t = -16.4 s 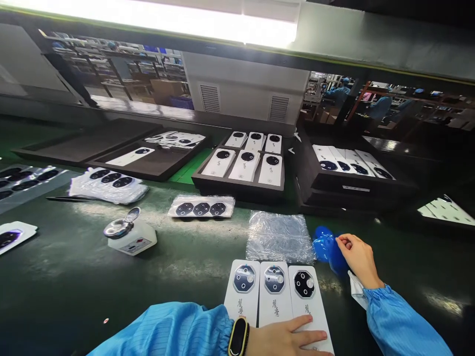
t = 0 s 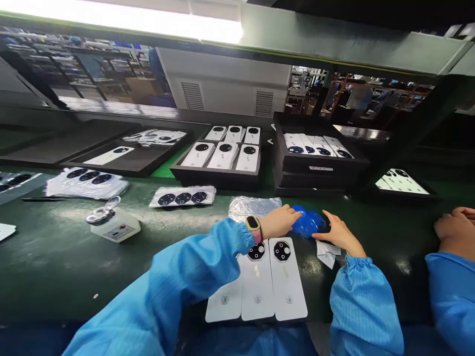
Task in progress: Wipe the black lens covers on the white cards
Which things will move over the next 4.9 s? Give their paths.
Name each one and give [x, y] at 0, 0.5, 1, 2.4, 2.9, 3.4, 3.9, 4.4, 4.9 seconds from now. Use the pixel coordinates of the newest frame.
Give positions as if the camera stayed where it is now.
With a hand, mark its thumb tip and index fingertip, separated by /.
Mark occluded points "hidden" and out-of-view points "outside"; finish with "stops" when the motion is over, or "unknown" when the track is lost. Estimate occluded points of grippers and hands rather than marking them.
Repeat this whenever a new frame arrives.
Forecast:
pile of blue protective films: [310, 222] [303, 220] [306, 221] [299, 218] [304, 221] [302, 220] [305, 219] [301, 219] [301, 219]
left hand: [290, 229]/[298, 219] [304, 220]/[307, 208] [290, 231]/[300, 206] [300, 211]/[297, 206] [304, 211]/[301, 205] [308, 214]/[304, 209] [299, 228]/[300, 213] [299, 225]/[296, 215] unknown
right hand: [312, 232]/[316, 210] [302, 228]/[301, 205] [316, 224]/[312, 209] [291, 226]/[298, 203] [309, 232]/[311, 214] [302, 229]/[302, 212] [301, 220]/[302, 203] [296, 224]/[293, 206] [293, 215]/[295, 211]

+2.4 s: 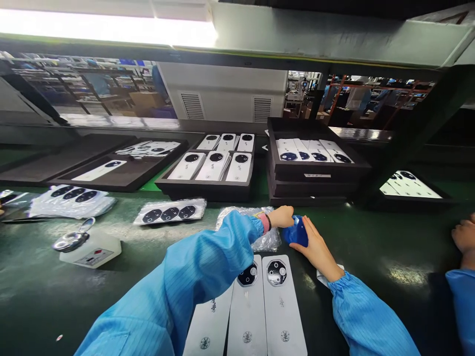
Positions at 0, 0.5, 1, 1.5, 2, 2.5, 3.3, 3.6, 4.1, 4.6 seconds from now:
pile of blue protective films: [296, 232] [302, 235] [300, 234] [303, 233] [298, 233] [297, 233] [298, 234] [300, 237] [320, 232] [322, 235]
left hand: [297, 224]/[294, 218] [302, 224]/[298, 216] [306, 227]/[302, 221] [296, 245]/[298, 226] [297, 240]/[294, 229] unknown
right hand: [288, 242]/[296, 215] [308, 248]/[310, 226] [301, 245]/[300, 225] [299, 234]/[300, 215] [293, 239]/[290, 218] [290, 229]/[292, 224] [289, 232]/[292, 229] [292, 233]/[295, 231] [317, 229]/[320, 226] [318, 231]/[323, 229]

